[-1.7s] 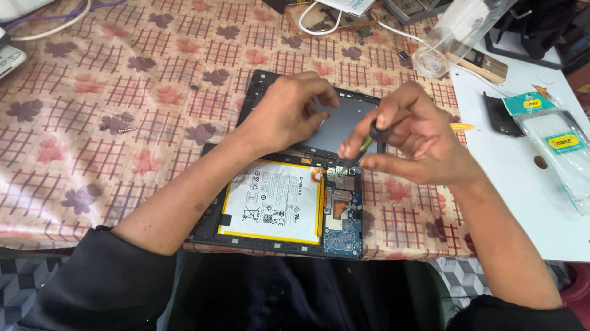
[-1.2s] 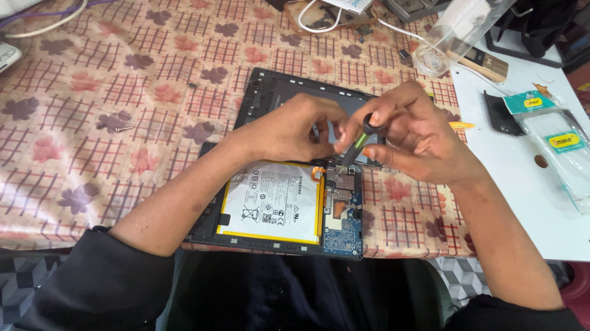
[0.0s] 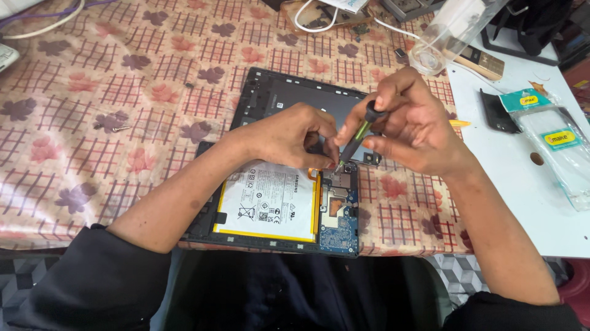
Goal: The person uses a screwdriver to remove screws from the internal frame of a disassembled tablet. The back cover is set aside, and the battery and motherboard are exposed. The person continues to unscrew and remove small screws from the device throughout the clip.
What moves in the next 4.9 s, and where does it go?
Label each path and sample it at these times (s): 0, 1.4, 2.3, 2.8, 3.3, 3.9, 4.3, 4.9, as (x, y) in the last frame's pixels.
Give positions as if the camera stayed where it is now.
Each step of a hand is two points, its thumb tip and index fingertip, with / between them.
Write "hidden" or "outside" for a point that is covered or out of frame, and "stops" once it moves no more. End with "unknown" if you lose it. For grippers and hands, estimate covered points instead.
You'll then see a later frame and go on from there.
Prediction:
black and green precision screwdriver: (358, 137) (358, 136) (355, 135) (364, 128) (357, 155) (346, 173) (345, 172) (348, 183)
left hand: (327, 170)/(335, 160) (325, 172)/(336, 166) (324, 171)/(336, 166) (331, 180)/(335, 171) (313, 116)/(314, 114) (310, 109)/(299, 107) (310, 111)/(300, 107) (336, 159)/(341, 143)
right hand: (363, 143)/(381, 108) (363, 141)/(383, 105) (356, 143)/(377, 103) (367, 136)/(395, 94) (358, 167)/(380, 126) (349, 185)/(367, 143) (350, 184)/(367, 143) (362, 202)/(376, 168)

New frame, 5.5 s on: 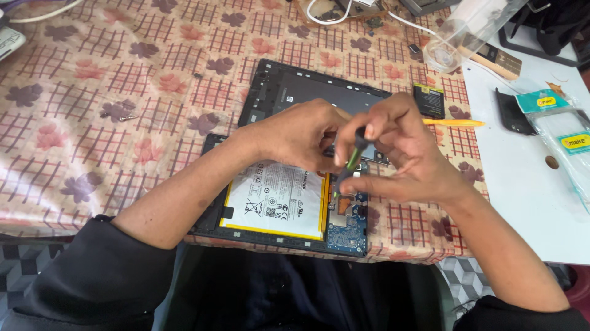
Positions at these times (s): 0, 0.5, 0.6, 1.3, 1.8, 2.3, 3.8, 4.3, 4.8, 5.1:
black and green precision screwdriver: (350, 165) (350, 170) (354, 170) (353, 174) (360, 176) (361, 175) (401, 129) (427, 102) (379, 148) (380, 147)
left hand: (334, 172)/(338, 159) (336, 170)/(340, 156) (336, 171)/(346, 158) (329, 175)/(337, 162) (336, 179)/(337, 164) (319, 206)/(336, 196) (327, 213)/(329, 205) (340, 138)/(336, 128) (327, 108)/(326, 98) (328, 111)/(329, 99)
right hand: (349, 186)/(373, 135) (354, 191)/(370, 139) (359, 184)/(371, 142) (357, 190)/(375, 146) (361, 183)/(383, 147) (364, 188)/(384, 151) (401, 138)/(451, 83) (422, 114)/(479, 50) (379, 154)/(401, 110) (380, 156)/(401, 111)

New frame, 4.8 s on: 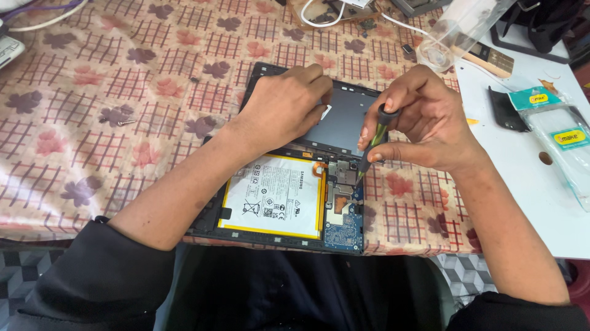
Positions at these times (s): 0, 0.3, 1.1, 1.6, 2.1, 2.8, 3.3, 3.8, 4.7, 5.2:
black and green precision screwdriver: (373, 147) (374, 146) (377, 160) (360, 148) (386, 148) (376, 147) (378, 146) (377, 153) (411, 146) (382, 161)
left hand: (322, 109)/(321, 99) (323, 111)/(323, 100) (339, 183)/(350, 180) (335, 179)/(343, 172) (341, 182)/(352, 178) (340, 185)/(349, 178) (341, 191)/(351, 178) (344, 193)/(352, 178) (352, 192)/(356, 179) (356, 188)/(366, 176)
right hand: (374, 153)/(394, 110) (375, 155)/(394, 110) (385, 165)/(399, 137) (363, 161)/(373, 116) (389, 154)/(413, 116) (380, 157)/(402, 119) (384, 159)/(403, 118) (388, 168)/(408, 127) (416, 155)/(443, 117) (389, 166)/(409, 131)

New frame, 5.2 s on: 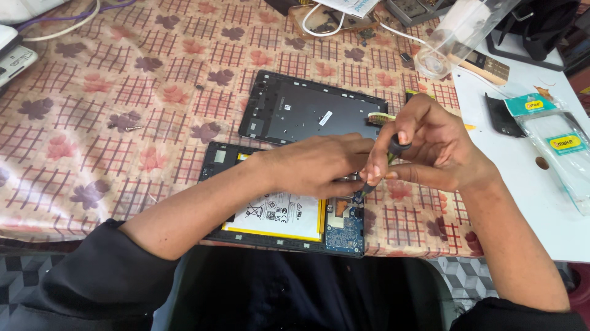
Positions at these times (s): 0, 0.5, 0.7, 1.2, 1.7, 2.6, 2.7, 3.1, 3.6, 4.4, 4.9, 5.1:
left hand: (358, 193)/(367, 181) (359, 197)/(354, 182) (356, 194)/(356, 183) (349, 188)/(352, 181) (351, 188)/(352, 181) (348, 191)/(355, 184) (348, 191)/(354, 184) (349, 197)/(354, 187) (351, 199)/(358, 186) (351, 163)/(355, 147) (331, 120)/(338, 115) (323, 118)/(330, 113)
right hand: (390, 171)/(409, 138) (401, 165)/(424, 131) (400, 166)/(421, 132) (394, 162)/(417, 128) (392, 162)/(412, 130) (395, 165)/(411, 137) (391, 168)/(410, 136) (402, 163)/(421, 140) (406, 170)/(423, 152) (407, 170)/(422, 140) stops

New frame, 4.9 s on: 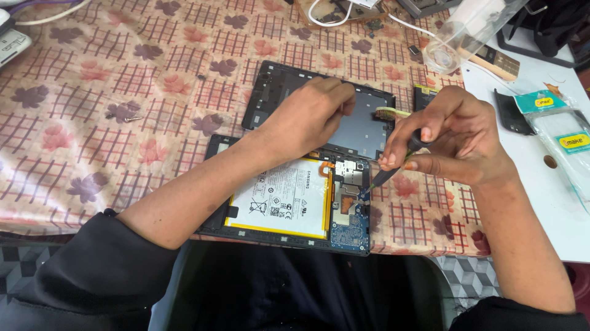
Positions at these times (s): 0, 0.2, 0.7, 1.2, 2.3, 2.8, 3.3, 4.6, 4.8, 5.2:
black and green precision screwdriver: (396, 165) (396, 165) (394, 168) (389, 161) (399, 163) (397, 163) (394, 161) (389, 172) (388, 174) (383, 185)
left hand: (336, 114)/(343, 109) (328, 112)/(335, 106) (328, 114)/(340, 104) (357, 180)/(370, 165) (334, 202)/(350, 156) (327, 209)/(355, 154) (326, 211)/(355, 161) (334, 117)/(323, 105) (331, 114)/(325, 97) (349, 121)/(344, 109)
right hand: (412, 164)/(430, 135) (411, 166)/(427, 137) (409, 171)/(428, 144) (397, 171)/(416, 134) (405, 172)/(429, 135) (402, 172)/(421, 137) (398, 167)/(420, 130) (399, 180)/(419, 142) (397, 180)/(417, 144) (390, 202)/(403, 173)

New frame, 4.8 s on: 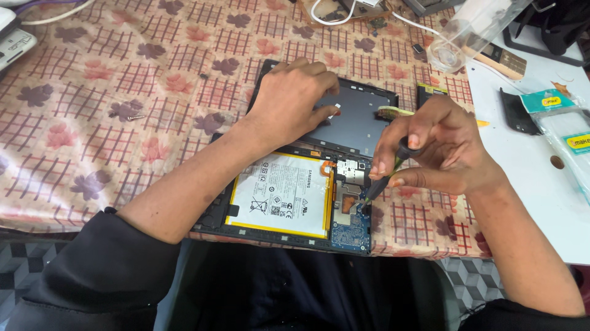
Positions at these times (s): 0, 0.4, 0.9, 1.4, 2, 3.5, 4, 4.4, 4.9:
black and green precision screwdriver: (389, 173) (384, 184) (385, 172) (388, 181) (395, 183) (393, 163) (367, 178) (354, 186) (353, 188)
left hand: (333, 112)/(326, 95) (350, 120)/(345, 108) (337, 185)/(356, 175) (339, 198)/(356, 187) (346, 208)/(358, 202) (350, 218)/(358, 207) (337, 136)/(335, 131) (320, 92)/(311, 92) (342, 182)/(355, 162)
right hand: (398, 179)/(418, 143) (391, 201)/(404, 172) (396, 196)/(409, 156) (399, 193)/(412, 174) (416, 192)/(432, 169) (399, 172)/(425, 127) (372, 189)/(391, 145) (359, 200)/(372, 157) (354, 208)/(372, 160)

